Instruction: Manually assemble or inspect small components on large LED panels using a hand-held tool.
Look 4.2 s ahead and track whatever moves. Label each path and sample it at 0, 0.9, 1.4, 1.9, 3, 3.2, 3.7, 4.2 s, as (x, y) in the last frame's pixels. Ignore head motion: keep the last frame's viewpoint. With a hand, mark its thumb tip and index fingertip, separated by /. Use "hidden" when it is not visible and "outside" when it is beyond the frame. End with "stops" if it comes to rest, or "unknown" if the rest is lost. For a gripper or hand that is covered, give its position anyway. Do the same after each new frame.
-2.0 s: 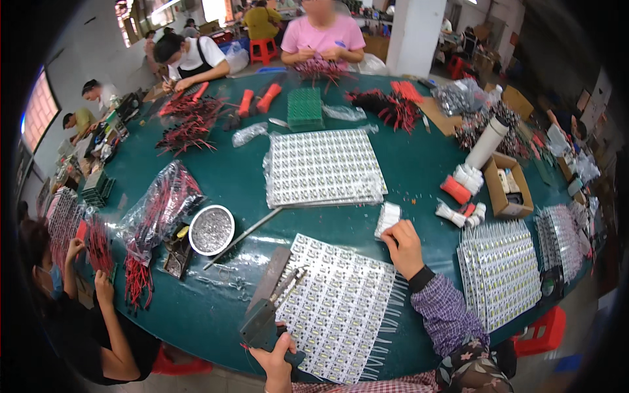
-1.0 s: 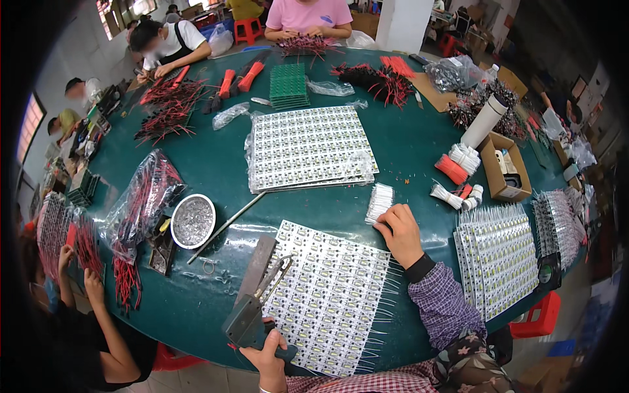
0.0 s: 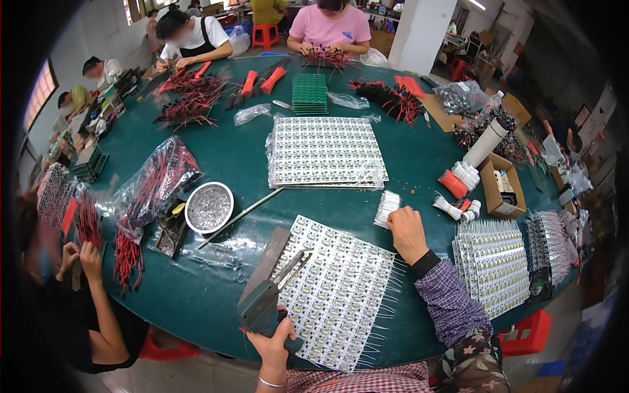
small bunch of short white wires: hidden hidden hidden hidden (294, 316) (294, 317) (292, 317) (311, 296)
left hand: (287, 320)/(270, 302) (295, 317)/(284, 305) (294, 318)/(281, 304) (293, 319)/(280, 305) (287, 317)/(283, 301) (285, 315)/(286, 304) (289, 319)/(283, 303) (280, 324)/(274, 309)
right hand: (389, 223)/(391, 221) (384, 229)/(383, 229) (382, 230)/(382, 229) (386, 233)/(385, 231) (305, 315)/(299, 312) (303, 316)/(297, 314) (310, 322)/(296, 319) (327, 302)/(314, 295)

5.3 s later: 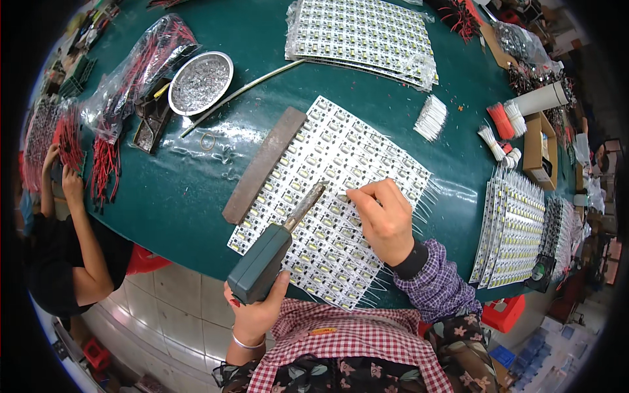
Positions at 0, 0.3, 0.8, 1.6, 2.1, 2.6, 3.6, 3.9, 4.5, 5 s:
dark green soldering gun: (267, 253) (276, 246) (285, 240) (276, 245) (279, 247) (279, 248) (278, 249) (284, 246) (275, 251) (271, 256)
small bunch of short white wires: (343, 194) (344, 184) (346, 180) (346, 183) (339, 187) (339, 187) (339, 187) (337, 185) (337, 186) (335, 190)
left hand: (284, 275)/(272, 262) (292, 266)/(282, 256) (299, 262)/(291, 253) (295, 265)/(285, 255) (296, 269)/(286, 259) (295, 269)/(285, 259) (295, 271)/(285, 262) (299, 268)/(290, 261) (294, 273)/(283, 264) (291, 277)/(278, 266)

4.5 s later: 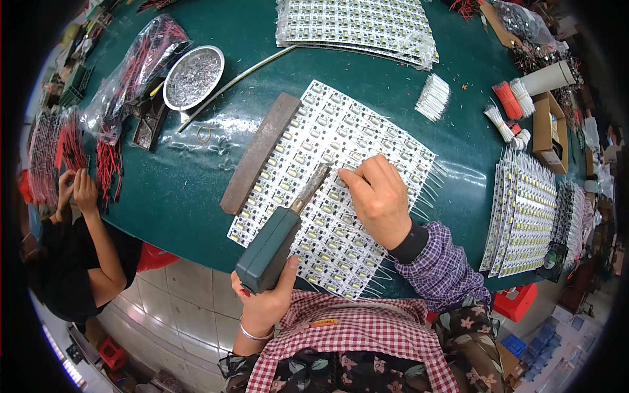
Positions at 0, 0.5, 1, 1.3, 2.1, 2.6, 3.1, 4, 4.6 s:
dark green soldering gun: (275, 240) (272, 246) (279, 244) (267, 250) (272, 250) (269, 251) (274, 251) (270, 253) (270, 256)
small bunch of short white wires: (337, 171) (335, 175) (335, 176) (335, 176) (335, 176) (336, 177) (331, 182) stops
left hand: (295, 262)/(284, 253) (292, 266)/(280, 255) (295, 265)/(284, 255) (289, 270)/(278, 261) (292, 270)/(283, 260) (290, 270)/(278, 259) (291, 270)/(279, 261) (292, 273)/(280, 266) (291, 280)/(279, 270)

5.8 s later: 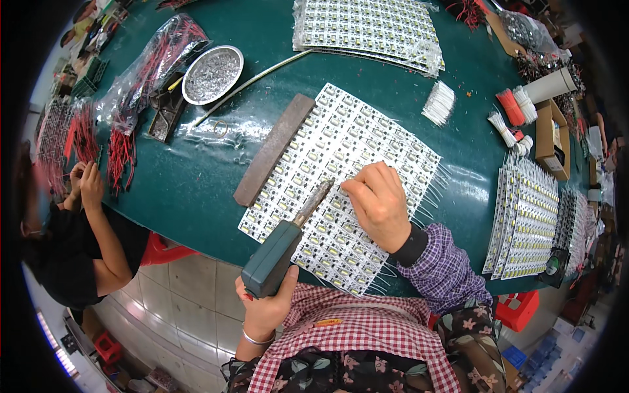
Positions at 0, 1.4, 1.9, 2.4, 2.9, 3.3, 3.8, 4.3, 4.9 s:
dark green soldering gun: (278, 251) (202, 131) (211, 131) (209, 134) (211, 135) (211, 132) (226, 130) (235, 123) (238, 120)
left hand: (295, 270)/(283, 259) (231, 143)/(229, 138) (239, 149)/(238, 141) (237, 153)/(236, 144) (237, 154)/(238, 146) (239, 151)/(239, 143) (252, 152)/(254, 141) (260, 145)/(261, 138) (264, 142)/(264, 134)
right hand: (355, 194)/(350, 188) (389, 194)/(393, 194) (400, 194)/(404, 196) (400, 194)/(404, 192) (396, 200)/(399, 198) (419, 88)/(428, 0) (429, 153)/(428, 149) (434, 161)/(436, 159) (435, 163)/(436, 155)

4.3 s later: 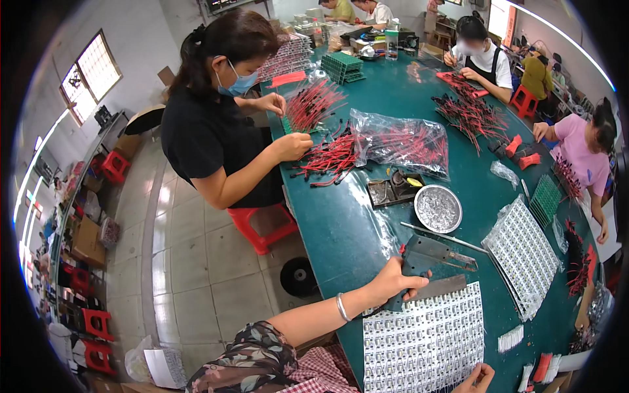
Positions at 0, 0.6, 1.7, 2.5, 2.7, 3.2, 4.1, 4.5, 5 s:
dark green soldering gun: (427, 253) (429, 253) (415, 245) (373, 265) (363, 290) (352, 316) (357, 342) (346, 337) (356, 341)
left hand: (427, 281)/(427, 275) (430, 281)/(431, 275) (412, 274)/(414, 265) (370, 300)/(378, 281) (357, 322)/(365, 302) (353, 345)/(358, 320) (354, 360)/(354, 350) (339, 354)/(347, 342) (352, 358)/(353, 349)
right hand: (478, 367)/(480, 367) (476, 369)/(480, 365) (494, 351)/(499, 349) (497, 348)/(499, 347) (496, 350)/(500, 347) (429, 358)/(436, 350) (420, 358)/(428, 346) stops

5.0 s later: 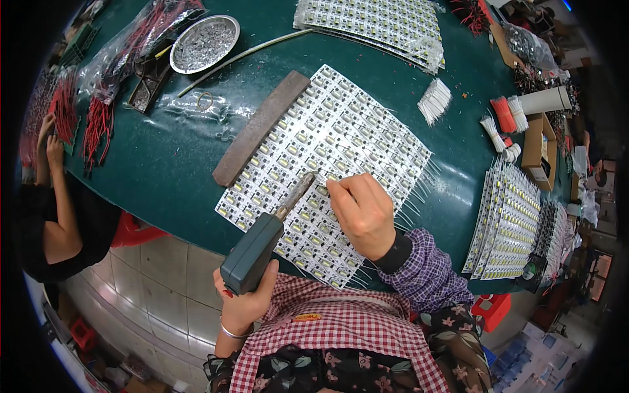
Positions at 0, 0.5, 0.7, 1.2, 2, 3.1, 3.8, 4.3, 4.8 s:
dark green soldering gun: (258, 246) (251, 247) (249, 249) (242, 256) (255, 255) (245, 260) (252, 258) (251, 258) (242, 261)
small bunch of short white wires: (324, 181) (324, 181) (324, 181) (327, 191) (322, 184) (323, 196) (313, 192) stops
left hand: (275, 264)/(264, 254) (265, 265)/(257, 253) (264, 267)/(255, 249) (266, 272)/(257, 266) (270, 272)/(262, 264) (266, 276)/(255, 268) (266, 276)/(258, 265) (267, 276)/(259, 267) (263, 277)/(254, 269)
right hand: (340, 199)/(334, 182) (339, 199)/(334, 182) (337, 195)/(333, 183) (346, 207)/(338, 191) (341, 201)/(333, 183) (341, 214)/(333, 196) (330, 208)/(322, 193) stops

